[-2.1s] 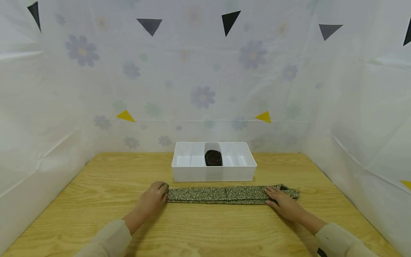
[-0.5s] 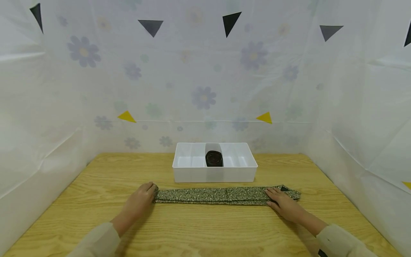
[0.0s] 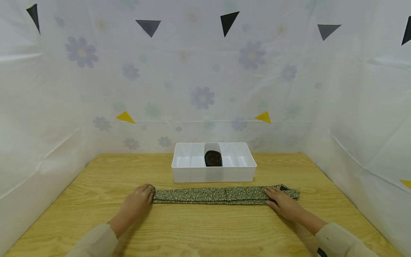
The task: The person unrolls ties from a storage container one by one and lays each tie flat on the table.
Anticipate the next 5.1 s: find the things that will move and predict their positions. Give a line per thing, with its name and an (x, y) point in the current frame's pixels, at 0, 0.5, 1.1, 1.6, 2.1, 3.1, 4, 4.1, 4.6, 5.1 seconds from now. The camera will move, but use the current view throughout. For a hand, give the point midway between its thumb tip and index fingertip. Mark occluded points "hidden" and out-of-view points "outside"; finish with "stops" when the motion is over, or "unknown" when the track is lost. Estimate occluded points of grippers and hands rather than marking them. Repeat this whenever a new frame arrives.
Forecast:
green patterned tie: (216, 196) (216, 196) (215, 195) (214, 195) (213, 196) (211, 196) (209, 196) stops
left hand: (152, 193) (148, 193) (143, 192) (142, 193) (137, 194) (134, 192) (125, 191) (124, 191) (122, 192) (116, 190)

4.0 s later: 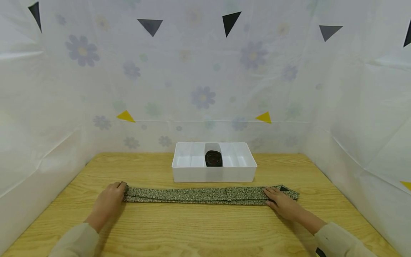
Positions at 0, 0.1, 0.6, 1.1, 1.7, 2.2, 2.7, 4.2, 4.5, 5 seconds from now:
green patterned tie: (209, 196) (209, 196) (208, 195) (206, 195) (204, 196) (201, 196) (198, 196) (193, 197) stops
left hand: (124, 190) (124, 190) (121, 191) (116, 189) (111, 191) (99, 191) (96, 191) (91, 192) stops

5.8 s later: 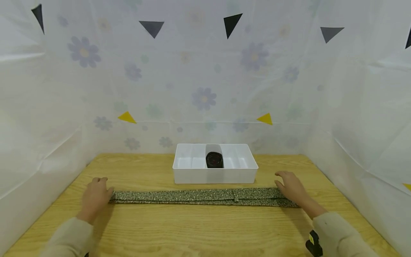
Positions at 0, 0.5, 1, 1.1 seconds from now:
left hand: (111, 185) (143, 172) (171, 170) (176, 170)
right hand: (277, 178) (259, 167) (241, 162) (238, 161)

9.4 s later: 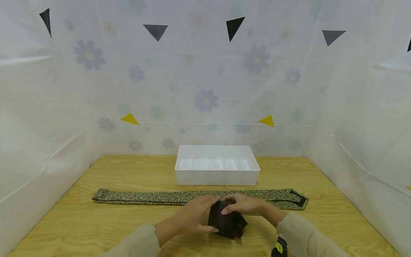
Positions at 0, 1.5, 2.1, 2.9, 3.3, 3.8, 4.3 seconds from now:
dark maroon patterned tie: (226, 220) (222, 219) (222, 220) (221, 221) (220, 222) (219, 222) (216, 221)
left hand: (221, 213) (221, 215) (224, 218) (223, 220) (223, 221) (220, 222) (217, 221)
right hand: (223, 207) (232, 215) (228, 223) (227, 223) unknown

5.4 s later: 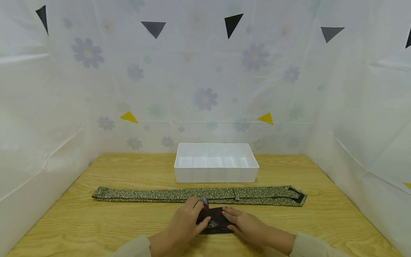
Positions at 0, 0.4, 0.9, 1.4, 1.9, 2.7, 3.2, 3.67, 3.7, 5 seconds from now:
dark maroon patterned tie: (212, 218) (210, 218) (208, 218) (208, 218) (208, 217) (206, 217) (205, 218) (204, 218) (204, 218) (199, 218)
left hand: (209, 213) (207, 212) (204, 212) (202, 212) (200, 211) (198, 209) (197, 210) (192, 211) (192, 211) (182, 211)

